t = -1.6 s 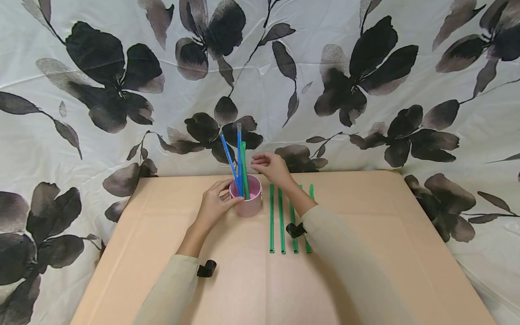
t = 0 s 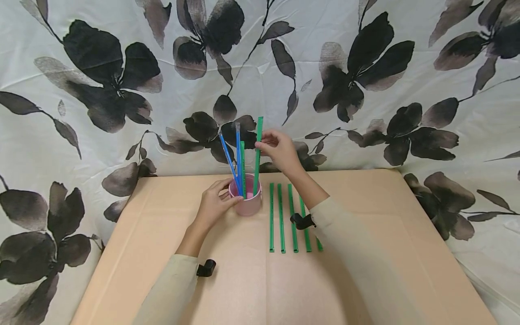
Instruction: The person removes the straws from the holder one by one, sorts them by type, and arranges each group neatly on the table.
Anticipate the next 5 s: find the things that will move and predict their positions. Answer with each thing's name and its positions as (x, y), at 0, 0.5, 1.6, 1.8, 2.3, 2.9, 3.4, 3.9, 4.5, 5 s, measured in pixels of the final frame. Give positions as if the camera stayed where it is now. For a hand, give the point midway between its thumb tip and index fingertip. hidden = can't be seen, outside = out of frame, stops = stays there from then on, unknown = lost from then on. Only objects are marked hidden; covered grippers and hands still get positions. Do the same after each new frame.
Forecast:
green straw: (258, 156) (279, 142) (328, 196) (329, 210) (330, 220) (329, 221) (330, 222) (330, 215) stops
right hand: (255, 140) (278, 125) (326, 176) (325, 188) (324, 201) (324, 203) (326, 201) (292, 173) (249, 159) (240, 158)

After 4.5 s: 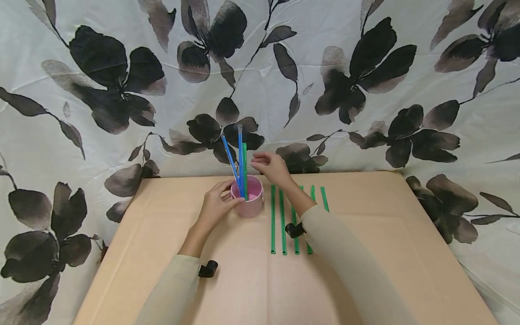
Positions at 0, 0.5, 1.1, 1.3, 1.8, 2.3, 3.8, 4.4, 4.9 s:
green straw: (245, 172) (246, 171) (253, 161) (260, 149) (285, 130) (320, 147) (341, 212) (341, 216) (339, 190)
right hand: (250, 159) (242, 158) (252, 144) (260, 131) (289, 112) (324, 128) (335, 194) (336, 197) (317, 181)

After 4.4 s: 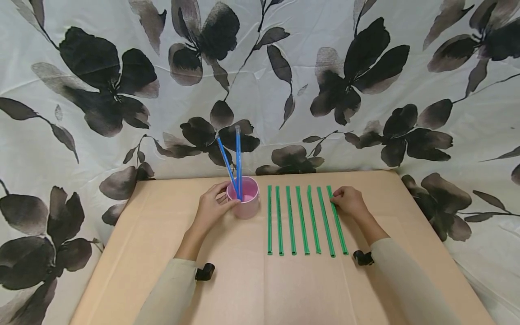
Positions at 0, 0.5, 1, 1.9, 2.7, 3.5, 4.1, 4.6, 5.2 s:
green straw: (337, 219) (329, 232) stops
blue wrapped straw: (240, 163) (240, 163) (240, 163) (240, 165) (252, 156) (311, 131) (346, 196) (351, 222) (348, 225)
right hand: (332, 198) (313, 183) (271, 163) (237, 159) (250, 141) (311, 116) (347, 171) (347, 200) (342, 205)

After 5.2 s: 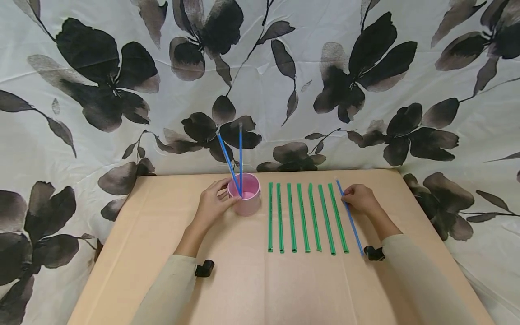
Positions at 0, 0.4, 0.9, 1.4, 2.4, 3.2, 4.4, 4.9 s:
blue wrapped straw: (350, 218) (351, 221) (351, 230) (335, 269) stops
blue wrapped straw: (241, 162) (241, 162) (241, 162) (241, 162) (241, 162) (241, 170) (278, 149) (317, 167)
left hand: (234, 189) (234, 189) (232, 192) (228, 200) (229, 199) (228, 199) (220, 208) (219, 208)
right hand: (343, 198) (345, 198) (346, 203) (329, 192) (245, 162) (235, 162) (282, 123) (317, 145)

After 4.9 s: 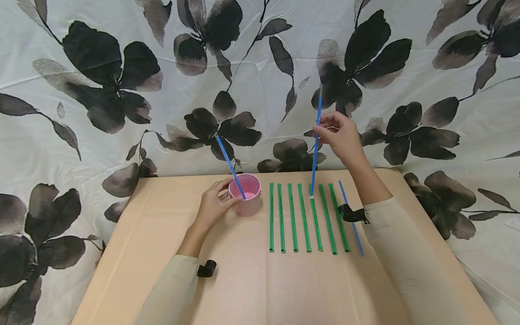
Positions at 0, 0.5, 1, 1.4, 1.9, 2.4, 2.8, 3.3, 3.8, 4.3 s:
blue wrapped straw: (316, 142) (343, 169) (361, 189) (362, 204) (360, 207) (358, 207) (360, 208) (359, 212) (359, 208) (359, 202)
right hand: (315, 123) (339, 150) (353, 167) (354, 182) (352, 190) (351, 189) (352, 189) (348, 184) (309, 168) (275, 161)

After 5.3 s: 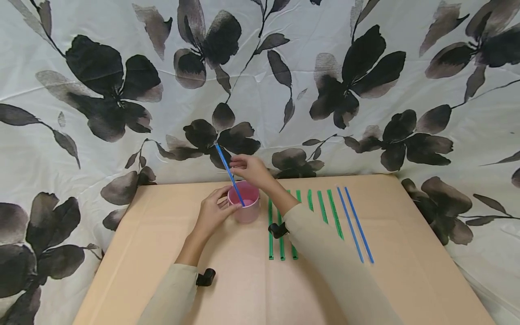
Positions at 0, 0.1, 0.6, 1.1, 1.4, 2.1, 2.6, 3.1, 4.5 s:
blue wrapped straw: (230, 175) (230, 175) (232, 172) (250, 153) (263, 141) (314, 158) (349, 195) (368, 218) (368, 236)
left hand: (234, 197) (233, 197) (234, 194) (238, 188) (239, 187) (236, 195) (228, 204) (228, 203) (230, 198)
right hand: (228, 165) (226, 165) (227, 165) (247, 140) (261, 127) (313, 142) (348, 175) (364, 200) (363, 217)

